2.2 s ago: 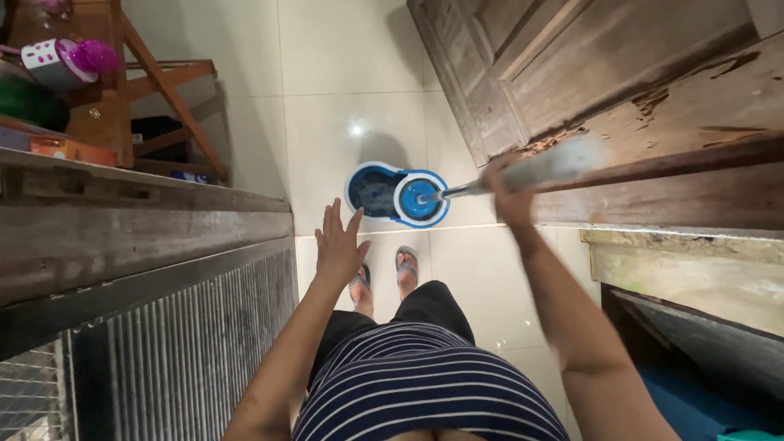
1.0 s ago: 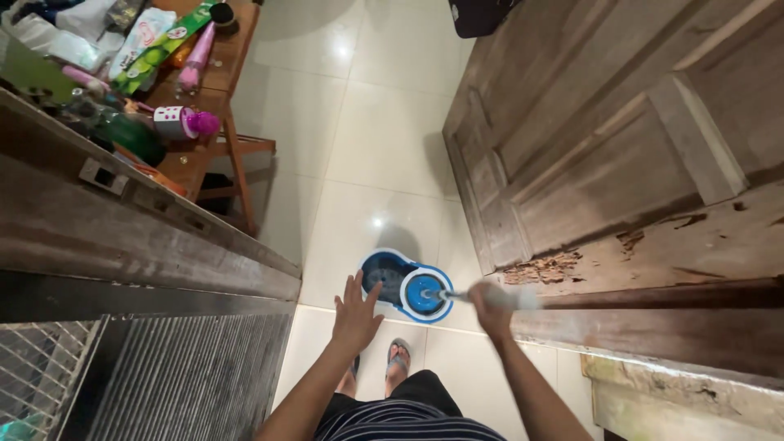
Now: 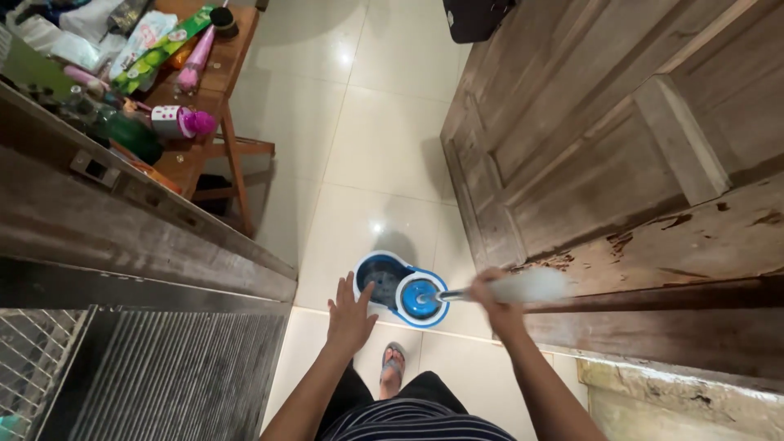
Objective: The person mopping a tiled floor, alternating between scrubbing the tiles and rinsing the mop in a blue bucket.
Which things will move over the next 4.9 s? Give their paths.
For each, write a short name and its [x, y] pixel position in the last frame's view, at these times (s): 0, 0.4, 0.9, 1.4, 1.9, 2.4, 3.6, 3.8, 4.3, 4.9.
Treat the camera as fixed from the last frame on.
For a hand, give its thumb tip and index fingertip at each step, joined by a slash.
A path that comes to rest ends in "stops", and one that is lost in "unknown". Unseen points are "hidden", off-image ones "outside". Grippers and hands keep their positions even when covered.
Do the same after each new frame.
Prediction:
spin mop with blue head and grey handle: [456, 294] [442, 301] [436, 299] [433, 303] [441, 301] stops
left hand: [376, 318]/[370, 282] [379, 310]/[377, 274] [361, 302]/[364, 267] [363, 297]/[371, 264] [363, 296]/[373, 263] stops
right hand: [465, 289]/[470, 287] [446, 298]/[448, 299] [445, 298]/[447, 300] [437, 308]/[439, 310] [455, 304]/[457, 303] [454, 303]/[456, 307] [440, 303]/[439, 305] [447, 300]/[446, 304] [448, 299]/[451, 300] [455, 304]/[456, 305]

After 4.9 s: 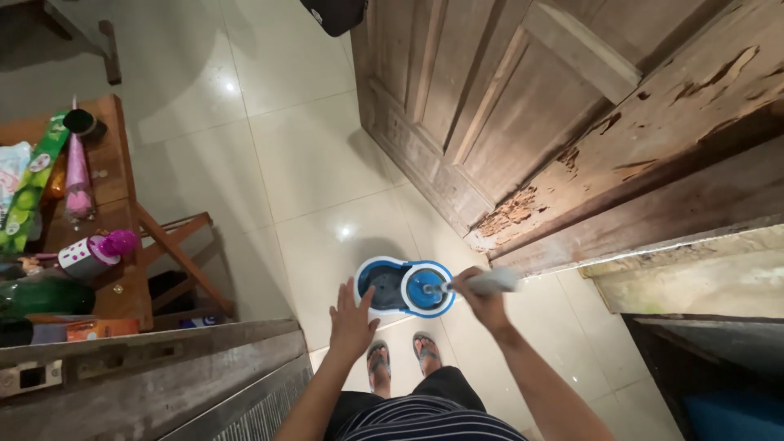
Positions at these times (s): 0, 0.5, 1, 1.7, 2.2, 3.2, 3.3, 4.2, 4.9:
spin mop with blue head and grey handle: [447, 287] [449, 284] [447, 290] [456, 291] [461, 289] [447, 296] [461, 297] [453, 300] [464, 298]
left hand: [377, 321]/[370, 286] [378, 325]/[372, 291] [377, 330]/[371, 294] [371, 334]/[365, 298] [373, 331]/[369, 296] [378, 335]/[379, 299] [373, 331]/[375, 297] [401, 337]/[405, 299] [387, 342]/[393, 308]
right hand: [457, 285]/[460, 286] [462, 279]/[466, 281] [460, 287]/[462, 289] [478, 290]/[481, 294] [489, 291]/[492, 294] [451, 301]/[456, 300] [476, 306]/[478, 308] [448, 307]/[451, 302] [472, 300]/[476, 305]

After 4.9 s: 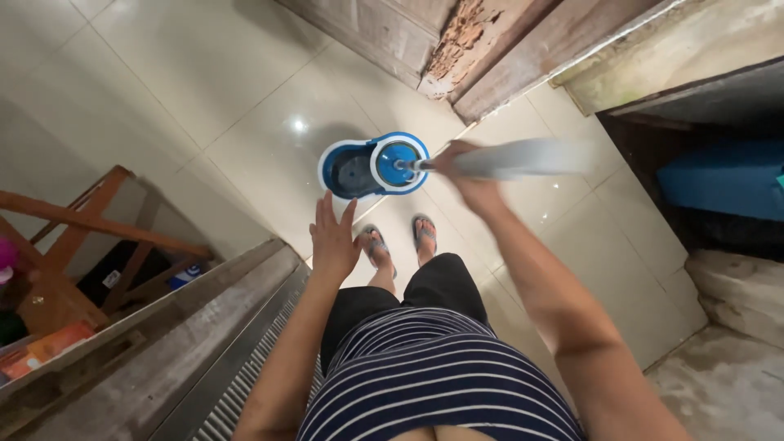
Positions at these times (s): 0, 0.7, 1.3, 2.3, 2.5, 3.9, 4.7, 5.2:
spin mop with blue head and grey handle: [426, 165] [454, 173] [679, 257] [764, 400] [732, 405] [613, 368] outside outside
left hand: [362, 238]/[354, 202] [382, 232]/[383, 193] [455, 237]/[469, 200] [588, 308]/[616, 286] [609, 317]/[641, 300] [642, 303]/[673, 304] [651, 413]/[675, 421] [645, 413]/[668, 418]
right hand: [435, 165]/[441, 168] [465, 178]/[471, 179] outside outside outside [560, 391]/[566, 386] outside outside

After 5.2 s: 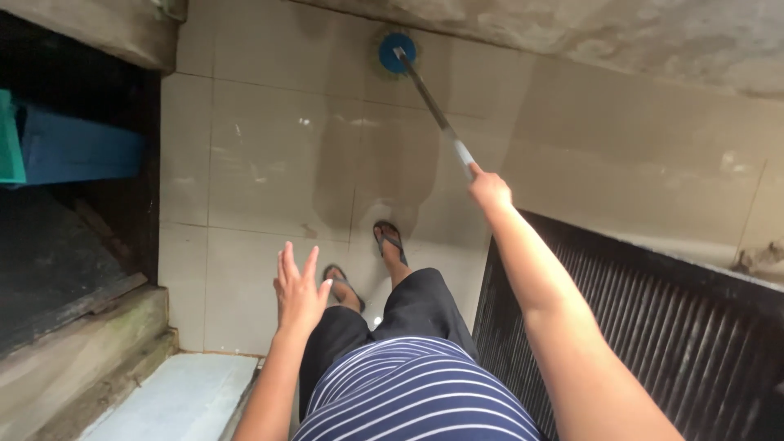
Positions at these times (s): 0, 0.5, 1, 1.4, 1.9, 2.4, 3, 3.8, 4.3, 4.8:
spin mop with blue head and grey handle: [441, 121] [470, 282] [483, 222] [462, 320] [488, 276] [540, 161] [519, 196] [484, 201] [460, 119] [446, 243]
left hand: [330, 282]/[314, 249] [362, 269]/[367, 232] [347, 296]/[358, 261] [357, 302]/[371, 269] [359, 285]/[371, 251] [380, 259]/[380, 223] [401, 238]/[400, 200] [385, 229]/[383, 192] [312, 196]/[315, 157] [315, 184]/[331, 148]
right hand: [477, 184]/[472, 165] [486, 393]/[494, 370] [479, 300]/[483, 286] [445, 422]/[461, 401] [471, 360]/[482, 341] [528, 244]/[536, 227] [518, 291]/[523, 271] [503, 305]/[520, 274] [446, 190]/[464, 177] [406, 329]/[432, 318]

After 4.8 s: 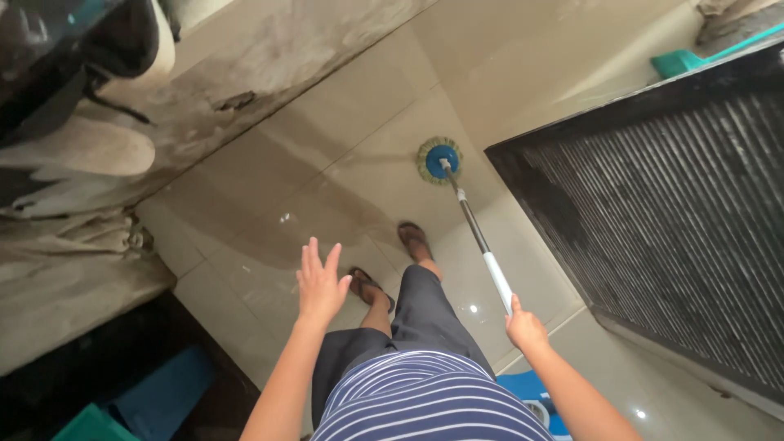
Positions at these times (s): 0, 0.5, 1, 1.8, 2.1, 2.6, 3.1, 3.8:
spin mop with blue head and grey handle: [473, 225] [461, 116] [418, 119] [402, 154] [467, 125] [427, 191] [302, 181] [379, 158]
left hand: [349, 279]/[336, 246] [344, 261]/[327, 230] [358, 248]/[334, 224] [363, 246]/[342, 217] [358, 254]/[340, 224] [340, 263]/[320, 233] [325, 284]/[294, 265] [321, 286]/[285, 278]
right hand: [505, 314]/[515, 288] [501, 193]/[500, 166] [484, 178]/[469, 150] [485, 190]/[470, 173] [521, 192]/[523, 166] [509, 249]/[492, 224] [386, 192]/[361, 182] [481, 140]/[441, 133]

